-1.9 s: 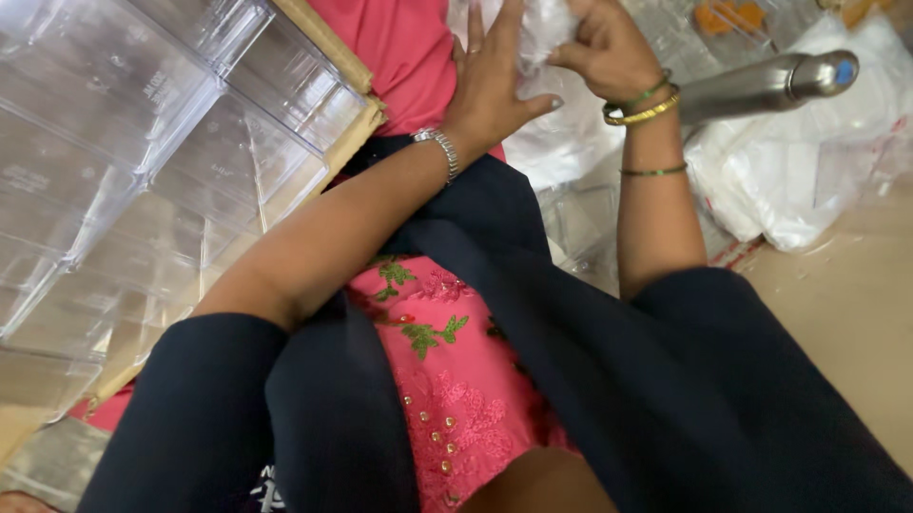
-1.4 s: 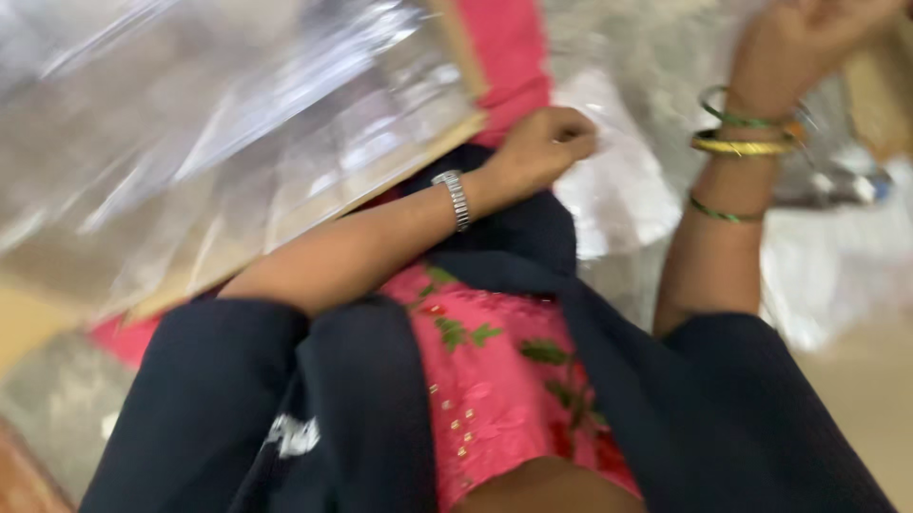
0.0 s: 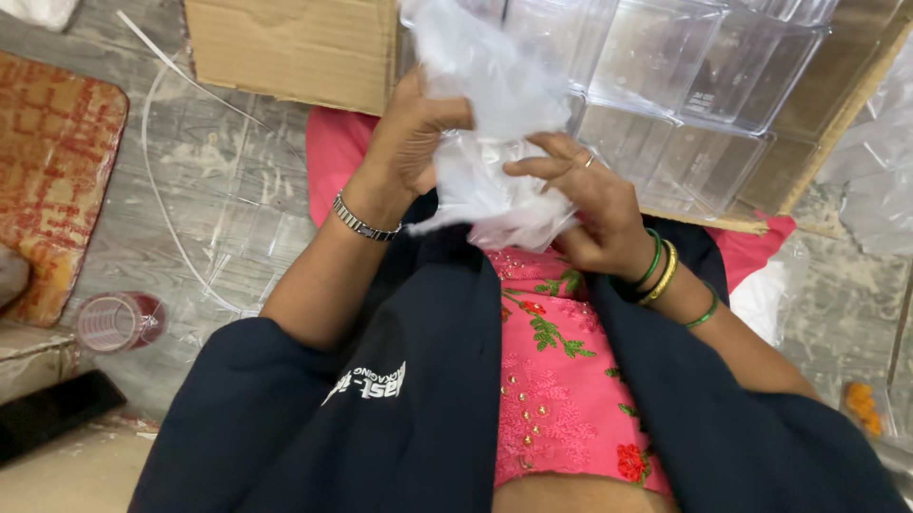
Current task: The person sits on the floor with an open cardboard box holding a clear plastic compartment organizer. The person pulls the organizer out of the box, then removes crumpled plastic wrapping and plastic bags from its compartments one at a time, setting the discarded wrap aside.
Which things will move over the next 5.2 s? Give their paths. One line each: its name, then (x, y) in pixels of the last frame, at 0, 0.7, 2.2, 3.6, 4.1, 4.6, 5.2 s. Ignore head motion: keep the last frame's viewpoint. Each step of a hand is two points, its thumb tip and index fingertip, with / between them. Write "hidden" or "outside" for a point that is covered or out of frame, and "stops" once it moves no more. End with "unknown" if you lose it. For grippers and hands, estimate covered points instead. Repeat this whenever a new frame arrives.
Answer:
bunch of thin plastic bags: (488, 143) (551, 143) (560, 140) (537, 213) (545, 221) (546, 224) (599, 148)
thin clear plastic bag: hidden hidden hidden (617, 145) (642, 139) (670, 139) (671, 308)
clear plastic container: hidden hidden hidden (714, 71) (709, 70) (755, 75) (688, 299)
left hand: (481, 98)/(479, 62) (555, 139)/(587, 67) (600, 84)/(600, 51) (637, 82)/(617, 56) (642, 90)/(652, 51) (659, 79)/(665, 51) (660, 156)/(625, 172)
right hand: (555, 212)/(538, 195) (688, 80)/(599, 34) (608, 142)/(625, 107) (760, 96)/(780, 40) (766, 96)/(782, 45) (808, 126)/(830, 68) (678, 262)/(667, 201)

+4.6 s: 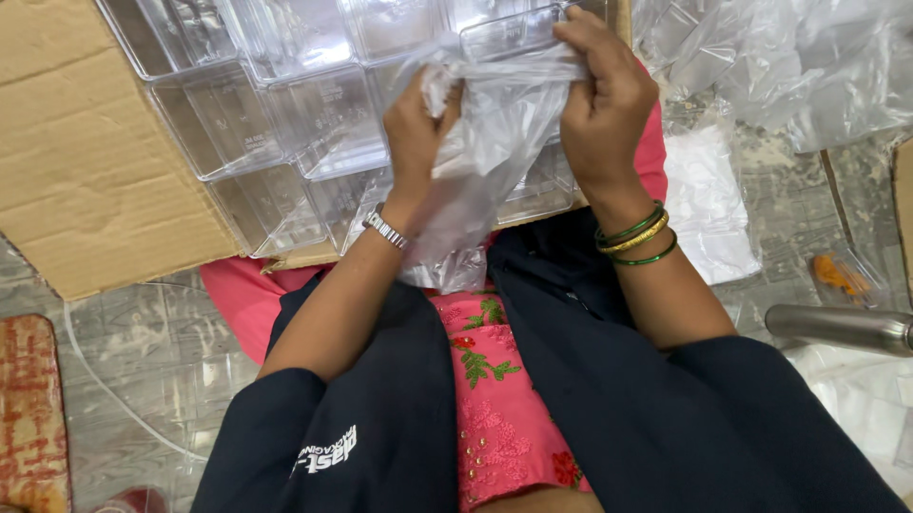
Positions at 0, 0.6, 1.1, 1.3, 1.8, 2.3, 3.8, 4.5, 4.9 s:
bunch of thin plastic bags: (435, 256) (418, 185) (374, 188) (303, 226) (347, 259) (397, 241) (362, 280) (371, 280) (366, 285)
thin clear plastic bag: (492, 135) (553, 287) (783, 108) (795, 106) hidden hidden hidden hidden hidden
clear plastic container: (516, 57) (561, 273) (783, 115) (795, 106) hidden hidden hidden hidden hidden
clear plastic container: hidden hidden hidden hidden hidden (421, 126) (383, 183) (392, 188) (385, 190)
left hand: (459, 90)/(451, 65) (473, 165)/(460, 188) (395, 163)/(356, 87) (302, 197)/(305, 123) (364, 211)/(398, 166) (412, 182)/(393, 92) (366, 195)/(368, 122) (370, 199)/(388, 132) (364, 213)/(384, 139)
right hand: (587, 73)/(563, 27) (527, 250)/(493, 202) (788, 131)/(833, 148) (745, 107)/(823, 106) unknown

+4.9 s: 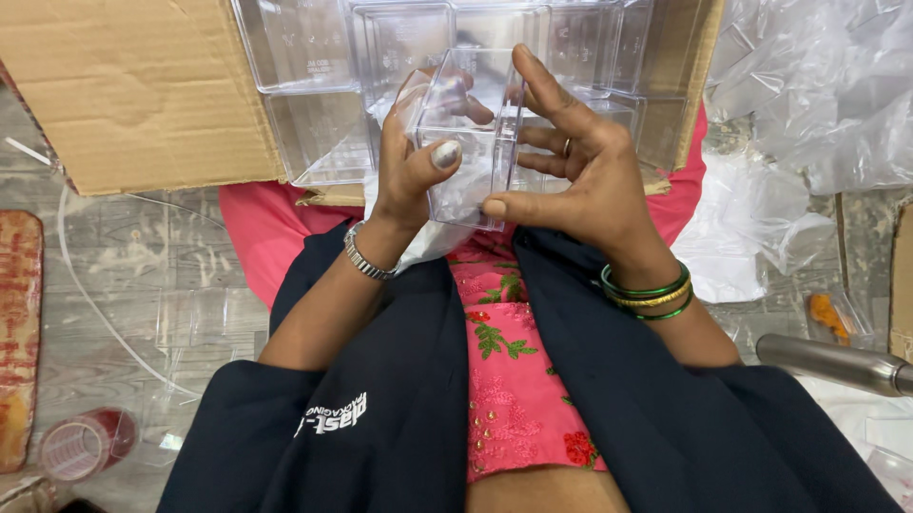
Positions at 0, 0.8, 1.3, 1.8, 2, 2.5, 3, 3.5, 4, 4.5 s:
bunch of thin plastic bags: (425, 231) (428, 231) (402, 168) (414, 192) (439, 194) (463, 209) (435, 199) (455, 198) (358, 188) (393, 158)
clear plastic container: (468, 135) (473, 136) (511, 76) hidden hidden hidden hidden hidden (558, 172) (558, 259)
thin clear plastic bag: hidden hidden hidden hidden hidden (491, 205) (552, 202) (462, 45) (535, 198) (549, 271)
left hand: (448, 153)/(468, 86) (464, 146)/(474, 93) (392, 79)/(370, 56) (423, 104)/(396, 42) (443, 106)/(425, 71) (447, 128)/(450, 157) (487, 143)/(480, 136) (485, 27)/(488, 33) (509, 99)/(518, 94) (524, 85)/(510, 100)
right hand: (492, 210)/(524, 58) (494, 202)/(513, 71) (480, 85)/(552, 0) (439, 200)/(436, 135) (488, 123)/(506, 116) (567, 131)/(559, 173) (719, 144)/(674, 169) (600, 23)/(601, 51) (585, 152)/(590, 122) (612, 224)/(579, 178)

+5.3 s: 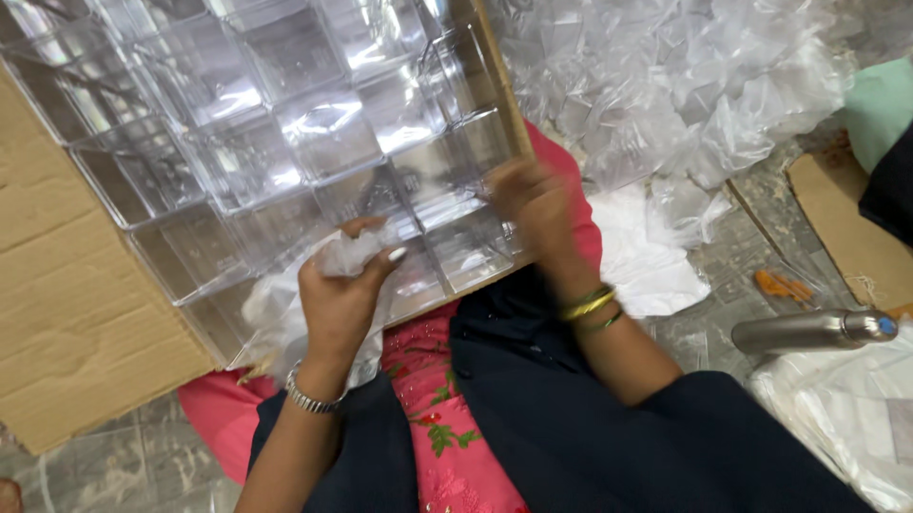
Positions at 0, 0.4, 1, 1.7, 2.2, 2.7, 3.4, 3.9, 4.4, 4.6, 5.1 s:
bunch of thin plastic bags: (307, 292) (311, 323) (280, 323) (259, 310) (263, 299) (312, 284) (365, 288) (345, 277) (280, 296) (283, 286) (220, 263)
thin clear plastic bag: hidden hidden (371, 304) (365, 265) (353, 242) (398, 298) (652, 146) hidden hidden hidden hidden
clear plastic container: hidden hidden hidden hidden (357, 205) (398, 270) (654, 151) hidden hidden hidden hidden
thin clear plastic bag: hidden hidden hidden hidden hidden hidden hidden (395, 291) (364, 287) (365, 290) (347, 210)
left hand: (390, 254)/(383, 227) (330, 274)/(325, 264) (340, 294)/(322, 285) (327, 220)/(316, 221) (340, 206)/(309, 197) (330, 247)/(310, 235) (358, 234)/(348, 200) (352, 240)/(331, 218) (305, 239)/(297, 236) (272, 233)/(291, 240) (299, 151)/(266, 131)
right hand: (527, 171)/(508, 177) (395, 283)/(392, 265) (412, 253)/(416, 276) (410, 169)/(418, 153) (401, 185)/(393, 157) (392, 258)/(372, 235) (666, 138)/(671, 138) (415, 237)/(414, 206) (392, 224)/(389, 215) (380, 201)/(379, 228) (369, 113)/(382, 103)

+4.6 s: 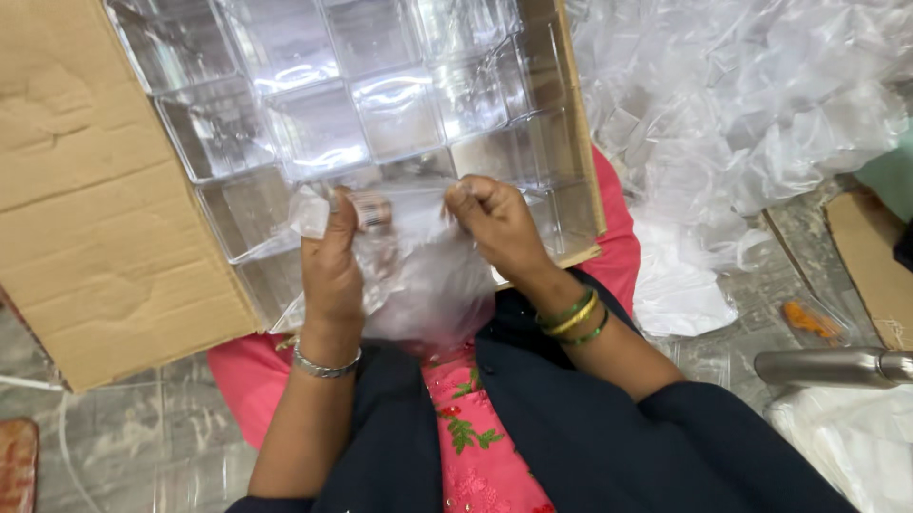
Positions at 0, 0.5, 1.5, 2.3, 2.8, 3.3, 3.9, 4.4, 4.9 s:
bunch of thin plastic bags: (349, 256) (278, 229) (336, 210) (412, 263) (422, 261) (293, 323) (335, 314) (373, 285) (392, 299)
thin clear plastic bag: (425, 271) (401, 193) (434, 226) (622, 190) hidden hidden hidden hidden hidden
clear plastic container: (399, 114) (395, 105) (441, 198) (628, 189) hidden hidden hidden hidden hidden
clear plastic container: hidden hidden hidden hidden hidden (446, 191) (452, 188) (434, 182) (410, 213)
left hand: (346, 203)/(362, 213) (366, 129)/(339, 106) (396, 158)/(403, 146) (448, 227)/(435, 203) (431, 217)/(417, 194) (315, 247)/(300, 247) (363, 229)/(354, 228) (462, 233)/(394, 173) (359, 208)/(398, 179)
right hand: (449, 185)/(444, 212) (434, 100)/(447, 93) (462, 148)/(435, 126) (682, 165)/(658, 157) (662, 114)/(671, 103) (466, 190)/(474, 156) (455, 176)/(463, 149) (462, 154)/(469, 137) (450, 239)/(449, 180)

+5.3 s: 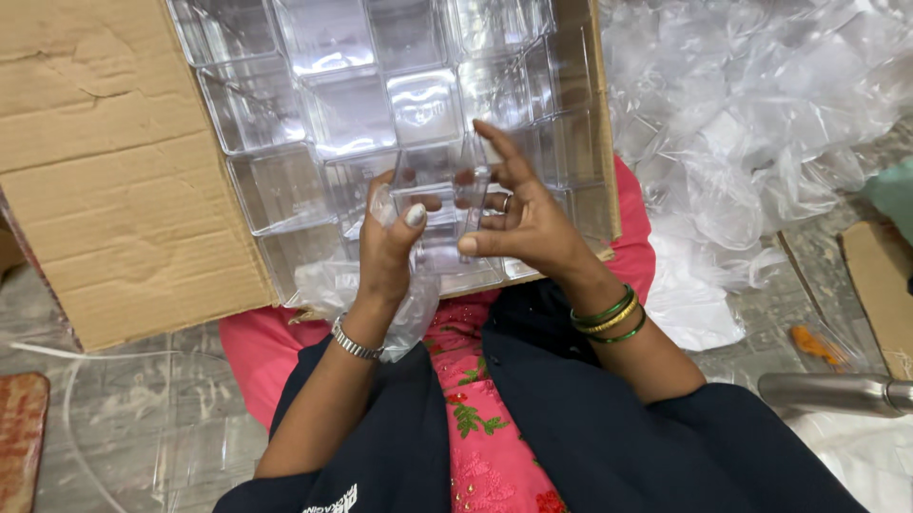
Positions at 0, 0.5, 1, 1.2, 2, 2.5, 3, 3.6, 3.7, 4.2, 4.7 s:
bunch of thin plastic bags: (378, 292) (354, 290) (345, 285) (336, 272) (346, 234) (379, 229) (351, 211) (364, 247) (361, 257) (353, 259) (382, 259)
clear plastic container: (435, 200) (439, 210) (433, 219) (437, 204) hidden hidden hidden hidden hidden (491, 309) hidden
thin clear plastic bag: hidden hidden hidden hidden (407, 221) (430, 249) (314, 332) (385, 130) (396, 156) (487, 321) hidden
left hand: (415, 211)/(412, 170) (416, 217)/(416, 175) (405, 229)/(420, 180) (417, 207)/(414, 171) (396, 201)/(374, 175) (409, 226)/(421, 229) (392, 230)/(397, 238) (401, 171)/(408, 175) (409, 189)/(416, 195) (438, 201)/(442, 208) (449, 194)/(451, 167)
right hand: (461, 248)/(480, 128) (462, 259)/(475, 143) (456, 293)/(461, 161) (453, 262)/(473, 138) (436, 195)/(453, 185) (488, 187)/(478, 205) (528, 213)/(502, 215) (510, 144)/(504, 127) (525, 145)/(520, 124) (490, 262)/(463, 253) (767, 170)/(769, 168)

